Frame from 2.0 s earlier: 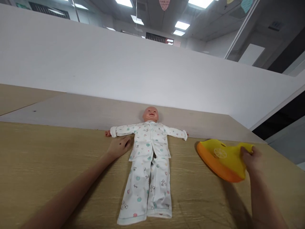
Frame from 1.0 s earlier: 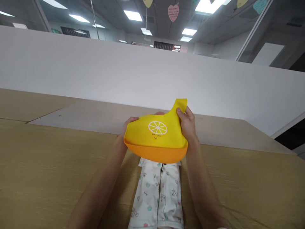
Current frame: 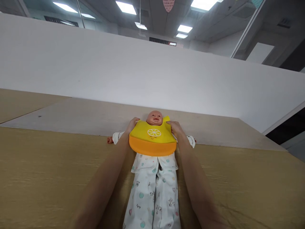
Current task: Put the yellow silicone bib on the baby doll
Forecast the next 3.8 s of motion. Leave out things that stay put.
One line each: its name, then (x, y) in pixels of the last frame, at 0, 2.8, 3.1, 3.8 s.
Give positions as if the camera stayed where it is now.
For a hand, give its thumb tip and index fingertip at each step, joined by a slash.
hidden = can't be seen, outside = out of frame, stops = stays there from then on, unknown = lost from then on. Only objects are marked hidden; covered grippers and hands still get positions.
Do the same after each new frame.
yellow and orange silicone bib: (153, 137) (155, 145) stops
right hand: (166, 123)/(166, 123) (157, 119)/(154, 121) (156, 120)/(153, 121) (155, 123)/(154, 123)

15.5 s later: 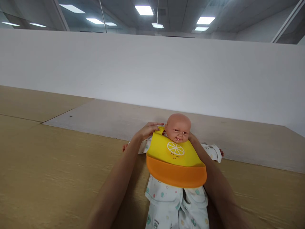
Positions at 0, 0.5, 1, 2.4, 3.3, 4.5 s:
baby doll in white pajamas: (177, 193) (176, 192) (174, 190) (172, 185) (177, 191) (177, 191)
left hand: (161, 131)/(166, 126) (163, 133)/(168, 125) (161, 132)/(167, 128) (161, 133)/(164, 128) (153, 140)/(157, 149) (136, 155)/(134, 159)

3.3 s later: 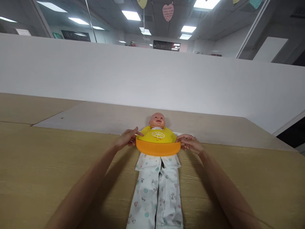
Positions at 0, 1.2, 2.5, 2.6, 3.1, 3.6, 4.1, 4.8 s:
left hand: (139, 128)/(143, 137) (127, 144)/(125, 148) (127, 152)/(128, 152) (129, 154)/(130, 152) (129, 154)/(131, 153) (129, 154)/(131, 154) stops
right hand: (181, 141)/(177, 140) (185, 152)/(186, 155) (196, 152)/(195, 152) (195, 153)/(194, 153) (194, 154)/(193, 153) (194, 156)/(193, 154) (187, 166)/(185, 164) outside

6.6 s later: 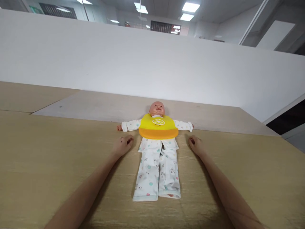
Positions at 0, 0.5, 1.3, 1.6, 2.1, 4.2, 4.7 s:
left hand: (131, 140)/(133, 141) (132, 140)/(133, 142) (131, 141)/(131, 144) (132, 141)/(132, 143) (132, 141)/(132, 144) (148, 108)/(151, 112) (147, 107)/(149, 107)
right hand: (189, 140)/(189, 141) (187, 141)/(189, 144) (184, 142)/(186, 146) stops

